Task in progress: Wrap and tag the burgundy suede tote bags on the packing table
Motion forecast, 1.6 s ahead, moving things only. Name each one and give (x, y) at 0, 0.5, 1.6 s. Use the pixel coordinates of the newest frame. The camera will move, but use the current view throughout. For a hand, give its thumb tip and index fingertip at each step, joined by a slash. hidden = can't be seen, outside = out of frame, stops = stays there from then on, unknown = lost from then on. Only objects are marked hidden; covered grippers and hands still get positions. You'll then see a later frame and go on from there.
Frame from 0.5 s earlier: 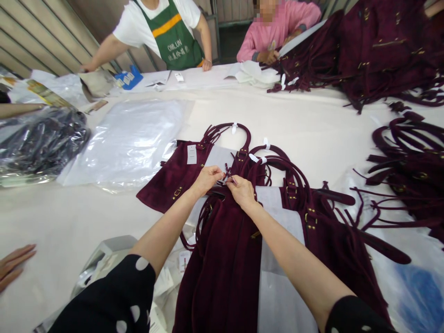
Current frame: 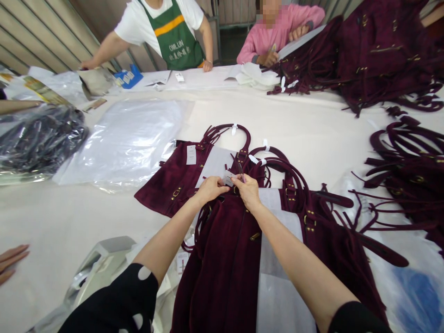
white barcode hang tag: (229, 178) (239, 175) (191, 225)
small dark thread snips: (243, 177) (259, 174) (220, 201)
left hand: (226, 184)/(223, 187) (228, 194)/(225, 196) outside/(146, 298)
right hand: (233, 178)/(235, 180) (248, 173)/(254, 178) (206, 220)/(215, 216)

